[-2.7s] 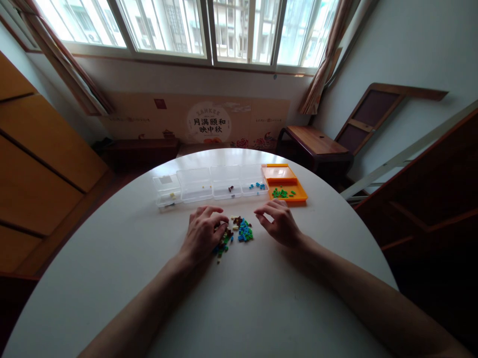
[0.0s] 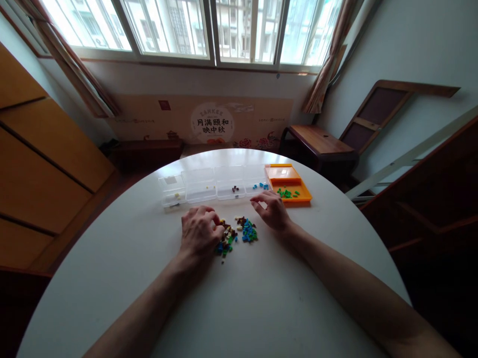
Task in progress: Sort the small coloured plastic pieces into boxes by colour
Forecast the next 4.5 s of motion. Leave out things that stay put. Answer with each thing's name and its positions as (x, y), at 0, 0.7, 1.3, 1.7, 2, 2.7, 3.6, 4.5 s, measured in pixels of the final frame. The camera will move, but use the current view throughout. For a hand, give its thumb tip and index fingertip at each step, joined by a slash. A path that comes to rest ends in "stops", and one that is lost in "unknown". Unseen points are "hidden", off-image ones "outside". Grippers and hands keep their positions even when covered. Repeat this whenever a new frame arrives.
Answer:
long brown plastic piece: hidden hidden (232, 221) (241, 193) (237, 188) hidden hidden hidden
left hand: (219, 226)/(219, 227) (225, 225)/(225, 228) (227, 220)/(226, 224) (216, 215)/(215, 218) (213, 215)/(213, 219) (217, 222)/(218, 224) (221, 218)/(221, 220) (217, 216)/(217, 220)
right hand: (253, 202)/(250, 203) (243, 214)/(241, 215) (237, 221)/(236, 223) (245, 194)/(243, 196) (244, 181)/(242, 183) (250, 201)/(247, 202) (242, 211)/(240, 213) (230, 208)/(228, 210)

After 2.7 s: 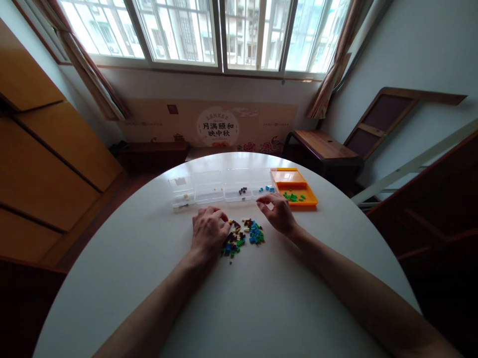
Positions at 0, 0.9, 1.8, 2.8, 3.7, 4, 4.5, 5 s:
bright yellow plastic piece: hidden hidden (237, 209) (213, 190) stops
pale yellow plastic piece: hidden hidden hidden hidden (233, 217) (224, 201) hidden hidden
left hand: (227, 222)/(228, 224) (231, 218)/(231, 220) (228, 216)/(227, 220) (230, 221)/(234, 220) (230, 216)/(230, 218) (226, 218)/(225, 221) (221, 220)/(223, 222) (218, 221)/(225, 220)
right hand: (259, 202)/(257, 204) (251, 212)/(249, 214) (240, 209)/(238, 211) (251, 215)/(248, 216) (236, 219)/(234, 220) (225, 201)/(224, 202) (200, 188)/(198, 189) (251, 211)/(248, 211)

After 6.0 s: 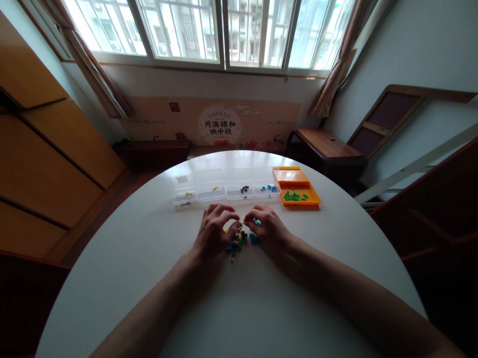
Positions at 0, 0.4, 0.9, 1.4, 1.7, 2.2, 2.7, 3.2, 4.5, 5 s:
pale yellow plastic piece: (243, 223) (241, 224) (183, 195) hidden hidden hidden hidden hidden hidden hidden
pale yellow plastic piece: hidden hidden hidden hidden hidden hidden hidden (242, 220) (187, 196) hidden
left hand: (237, 222)/(239, 222) (240, 223)/(240, 224) (179, 194)/(175, 196) (205, 197)/(206, 198) (225, 209)/(227, 211) (227, 211)/(228, 212) (227, 213)/(230, 214) (232, 218)/(235, 218) (183, 194)/(182, 195) (186, 200)/(185, 202)
right hand: (246, 222)/(245, 225) (244, 223)/(243, 224) (245, 222)/(243, 222) (251, 219)/(246, 213) (245, 218)/(245, 220) (245, 223)/(242, 223) (244, 223)/(241, 224) (244, 221)/(243, 224) (248, 219)/(246, 221) (251, 219)/(250, 219)

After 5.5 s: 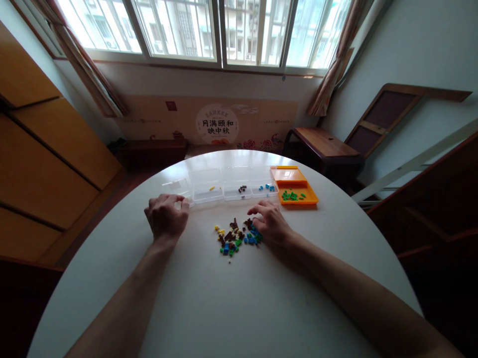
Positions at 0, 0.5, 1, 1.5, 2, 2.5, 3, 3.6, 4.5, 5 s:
pale yellow plastic piece: hidden hidden hidden (235, 219) (234, 216) (179, 195) hidden hidden hidden hidden
left hand: (186, 201)/(185, 202) (224, 216)/(229, 218) (226, 217)/(231, 218) (237, 221)/(232, 223) (231, 216)/(231, 217) (175, 195)/(175, 195) (208, 209)/(209, 212) (212, 218)/(212, 223) (215, 218)/(214, 223) (222, 224)/(224, 227)
right hand: (255, 219)/(248, 216) (245, 223)/(245, 222) (245, 220)/(245, 222) (238, 218)/(237, 220) (239, 219)/(234, 217) (251, 213)/(246, 211) (256, 216)/(249, 214) (250, 224)/(248, 225) (249, 229)/(247, 231) (248, 230)/(246, 231)

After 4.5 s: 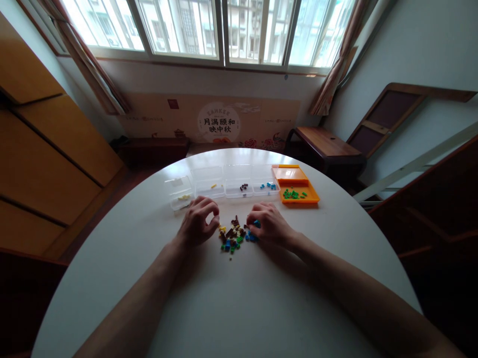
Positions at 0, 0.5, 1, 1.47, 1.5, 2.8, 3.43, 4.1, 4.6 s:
small brown plastic piece: hidden hidden hidden hidden hidden hidden (238, 215) (238, 209) (236, 186)
left hand: (217, 215)/(216, 220) (224, 220)/(225, 223) (231, 221)/(232, 223) (242, 223)/(240, 222) (242, 222)/(240, 222) (203, 184)/(204, 182) (234, 215)/(241, 216) (237, 207)/(237, 210) (234, 183)/(235, 184)
right hand: (250, 226)/(249, 228) (249, 227)/(247, 228) (247, 224)/(244, 226) (244, 219)/(243, 222) (244, 219)/(243, 222) (251, 211)/(248, 212) stops

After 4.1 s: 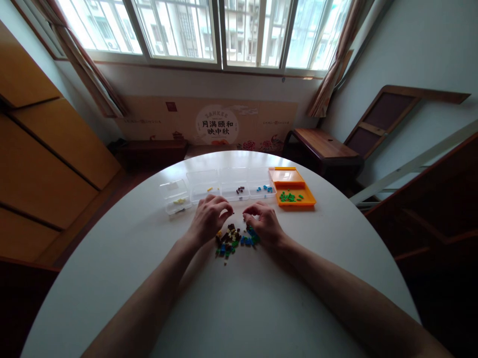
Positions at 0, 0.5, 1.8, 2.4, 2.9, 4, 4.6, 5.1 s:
small brown plastic piece: (233, 213) (231, 190) stops
small brown plastic piece: hidden hidden (236, 221) (239, 214) (243, 188) hidden hidden hidden
small brown plastic piece: hidden hidden hidden hidden hidden (241, 222) (241, 189) hidden
left hand: (232, 212)/(232, 214) (228, 187)/(229, 188) (235, 223)/(235, 223) (227, 219)/(224, 221) (223, 219)/(222, 221) (220, 221)/(225, 221) (222, 227)/(229, 224) (227, 225)/(229, 229)
right hand: (245, 215)/(243, 216) (247, 213)/(244, 213) (239, 224)/(233, 223) (241, 215)/(238, 217) (245, 187)/(243, 187) (243, 218)/(242, 222) (242, 188)/(240, 186) (244, 204)/(240, 203)

